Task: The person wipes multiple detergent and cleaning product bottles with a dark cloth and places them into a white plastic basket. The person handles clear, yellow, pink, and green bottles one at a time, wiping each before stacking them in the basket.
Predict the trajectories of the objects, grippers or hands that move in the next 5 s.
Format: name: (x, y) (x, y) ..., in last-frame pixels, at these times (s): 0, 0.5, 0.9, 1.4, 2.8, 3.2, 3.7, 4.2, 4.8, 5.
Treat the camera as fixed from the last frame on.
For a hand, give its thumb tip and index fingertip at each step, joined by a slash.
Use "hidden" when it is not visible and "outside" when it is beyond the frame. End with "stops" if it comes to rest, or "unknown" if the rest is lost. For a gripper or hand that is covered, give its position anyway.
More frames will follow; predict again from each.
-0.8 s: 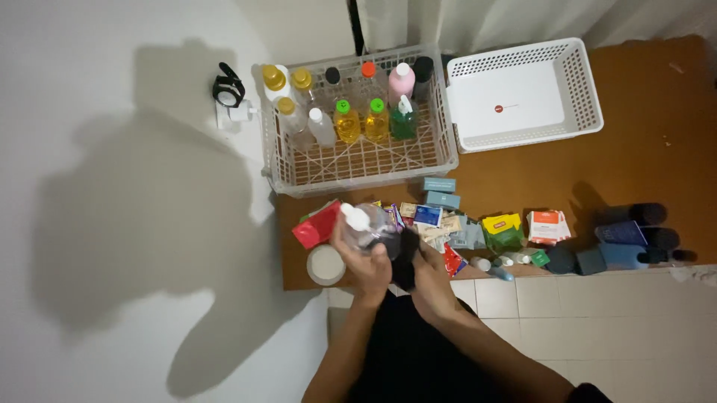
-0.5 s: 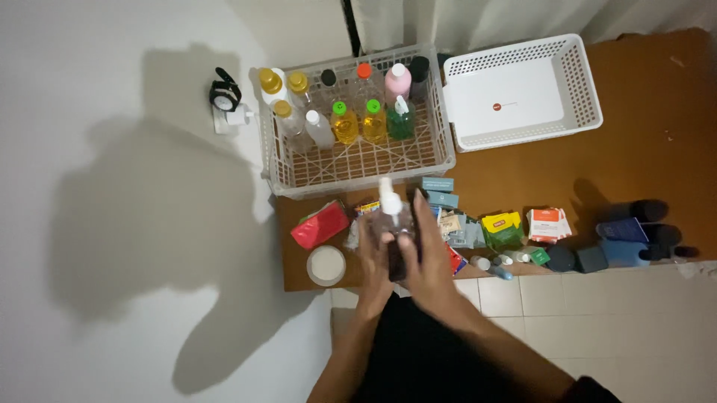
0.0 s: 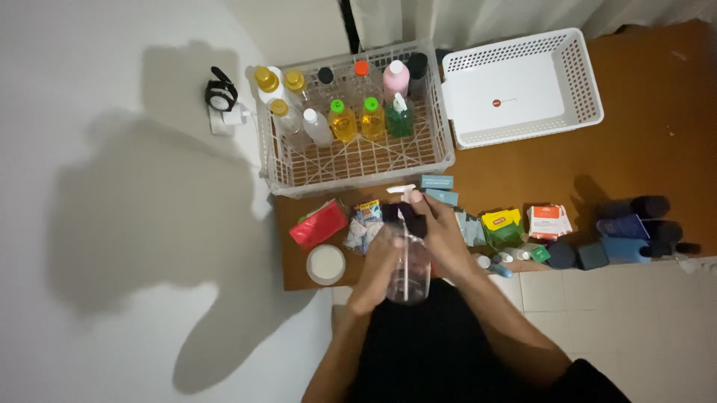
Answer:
clear bottle with white pump: (408, 257) (368, 219) (381, 228) (369, 224) (387, 254) (372, 259) (347, 231) (346, 234) (356, 219) (396, 189)
dark cloth: (403, 217) (380, 227) (384, 222) (403, 229) (386, 234) (375, 246) (366, 251) (379, 249) (396, 236) (388, 221)
left hand: (387, 231)/(405, 229) (348, 217)/(378, 205) (370, 215)/(387, 209) (353, 222)/(344, 200) (359, 230)/(386, 224) (337, 230)/(372, 221) (316, 225)/(357, 211) (312, 235)/(335, 213) (368, 222)/(339, 202) (415, 207)/(373, 177)
right hand: (414, 197)/(394, 204) (376, 266)/(359, 240) (396, 214)/(392, 192) (416, 235)/(414, 208) (392, 209)/(387, 202) (370, 231)/(375, 204) (362, 281)/(349, 261) (400, 274)/(376, 258) (402, 224)/(399, 212) (395, 214)/(422, 175)

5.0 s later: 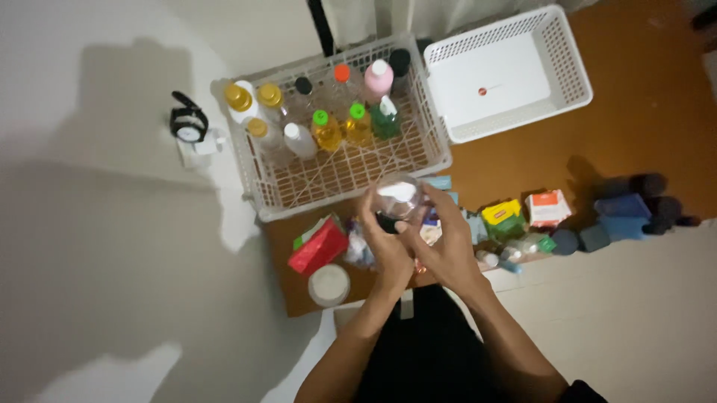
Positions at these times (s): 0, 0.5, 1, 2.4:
clear bottle with white pump: (399, 199) (455, 116) (427, 98) (402, 105)
left hand: (419, 215)/(372, 187) (417, 165)/(404, 145) (391, 140)/(397, 135) (386, 133)/(387, 130)
right hand: (401, 227)/(425, 183) (451, 142)/(474, 88) (430, 120)/(434, 68) (399, 120)/(408, 80)

